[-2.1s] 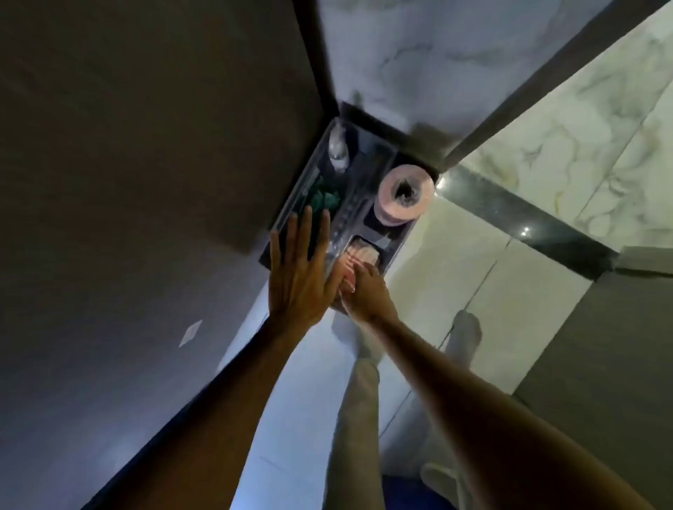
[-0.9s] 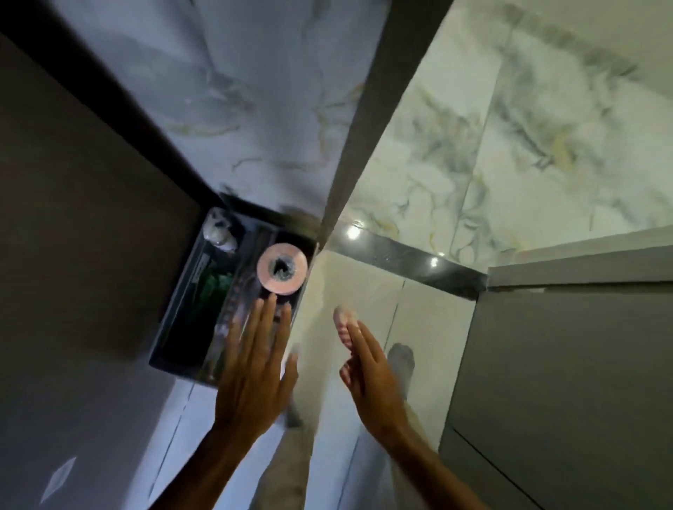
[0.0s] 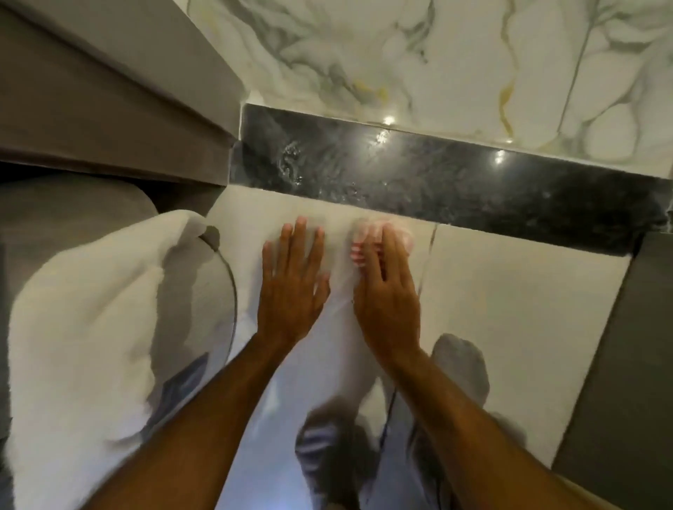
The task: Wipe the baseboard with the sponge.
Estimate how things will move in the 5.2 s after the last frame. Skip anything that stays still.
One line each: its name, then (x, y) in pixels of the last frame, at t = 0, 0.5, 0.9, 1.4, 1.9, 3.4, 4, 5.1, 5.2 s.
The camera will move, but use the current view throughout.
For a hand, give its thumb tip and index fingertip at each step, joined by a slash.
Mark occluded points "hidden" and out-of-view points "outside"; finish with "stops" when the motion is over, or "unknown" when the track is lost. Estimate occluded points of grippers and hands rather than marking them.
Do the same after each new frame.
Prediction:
pink and white striped cleaning sponge: (381, 243) (277, 143) (323, 112) (286, 122) (260, 125) (318, 208) (494, 237) (594, 230) (594, 183)
left hand: (330, 271)/(315, 234) (300, 262)/(282, 227) (299, 259)/(270, 224) (301, 258)/(264, 227) (301, 257)/(267, 227) (298, 259)/(274, 224) (331, 268)/(318, 225) (418, 275)/(420, 230) (423, 276)/(423, 229)
right hand: (366, 261)/(377, 229) (278, 179)/(271, 140) (297, 136)/(314, 87) (268, 151)/(267, 103) (252, 160)/(245, 113) (310, 242)/(306, 202) (460, 243)/(500, 222) (550, 237)/(600, 218) (551, 192)/(599, 165)

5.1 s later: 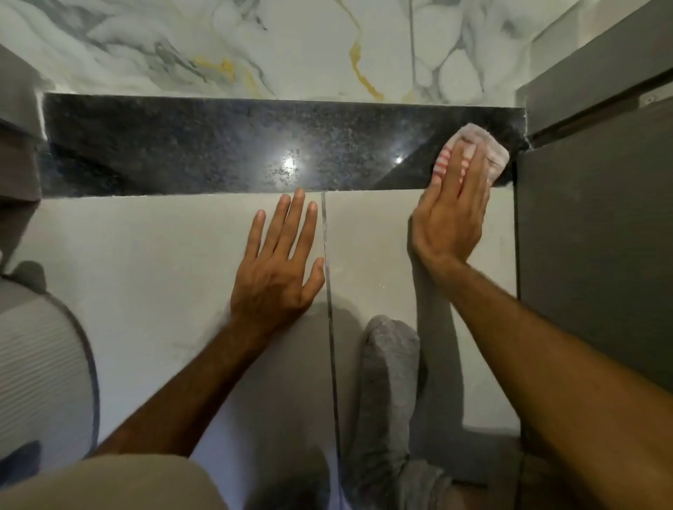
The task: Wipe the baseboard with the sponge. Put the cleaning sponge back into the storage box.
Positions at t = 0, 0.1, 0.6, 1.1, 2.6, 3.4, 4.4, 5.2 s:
pink and white striped cleaning sponge: (470, 158) (455, 114) (478, 110) (435, 118) (191, 126) (157, 105) hidden hidden
left hand: (318, 253)/(305, 201) (324, 252)/(309, 201) (324, 251)/(310, 199) (323, 251)/(309, 199) (213, 272)/(173, 236) (168, 296)/(115, 259) unknown
right hand: (436, 177)/(472, 146) (421, 132)/(453, 96) (446, 128)/(478, 94) (405, 148)/(437, 113) (182, 176)/(183, 118) (131, 156)/(138, 98) unknown

